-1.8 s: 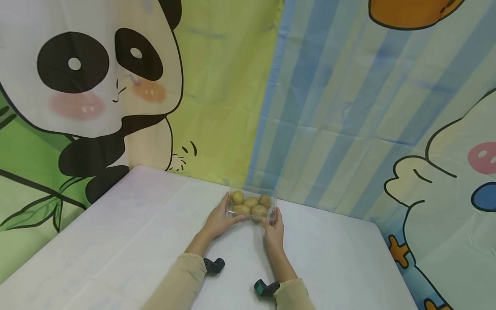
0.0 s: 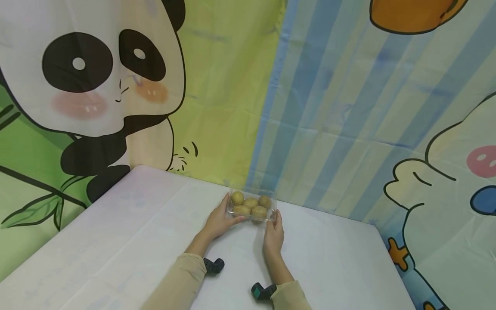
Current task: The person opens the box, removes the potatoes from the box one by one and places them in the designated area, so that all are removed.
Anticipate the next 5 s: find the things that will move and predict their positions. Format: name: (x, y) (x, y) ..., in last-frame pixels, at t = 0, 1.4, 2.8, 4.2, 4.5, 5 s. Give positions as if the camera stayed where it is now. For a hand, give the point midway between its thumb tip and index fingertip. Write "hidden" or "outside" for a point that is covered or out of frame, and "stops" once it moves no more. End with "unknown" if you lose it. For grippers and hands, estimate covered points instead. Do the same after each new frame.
right hand: (273, 217) (272, 210) (268, 208) (276, 194) (280, 192) (280, 192)

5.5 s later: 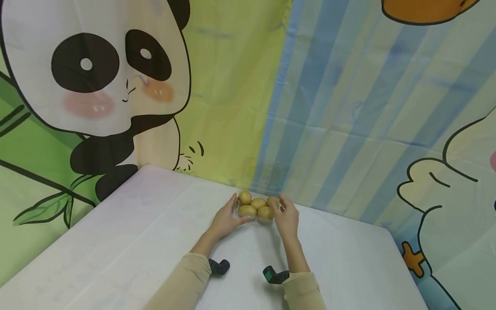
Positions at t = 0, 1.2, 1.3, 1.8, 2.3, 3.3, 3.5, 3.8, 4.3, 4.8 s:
right hand: (273, 199) (266, 209) (266, 208) (266, 207) stops

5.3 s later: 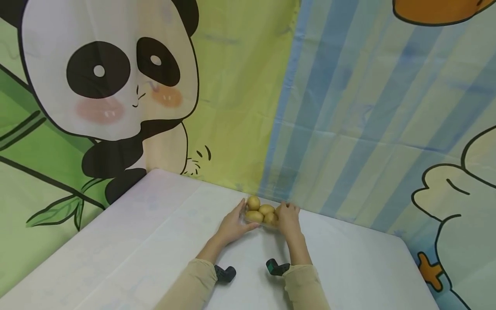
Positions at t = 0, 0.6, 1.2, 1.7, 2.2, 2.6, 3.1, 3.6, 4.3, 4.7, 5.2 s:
yellow-brown potato: (280, 209) (280, 210) (282, 209) (282, 205) (283, 205) (284, 206) (287, 208) (298, 210) (317, 229) stops
right hand: (276, 212) (279, 215) (283, 212) (280, 206) (279, 207) (281, 206) (281, 209) (290, 210) (310, 225) (312, 226) (316, 226)

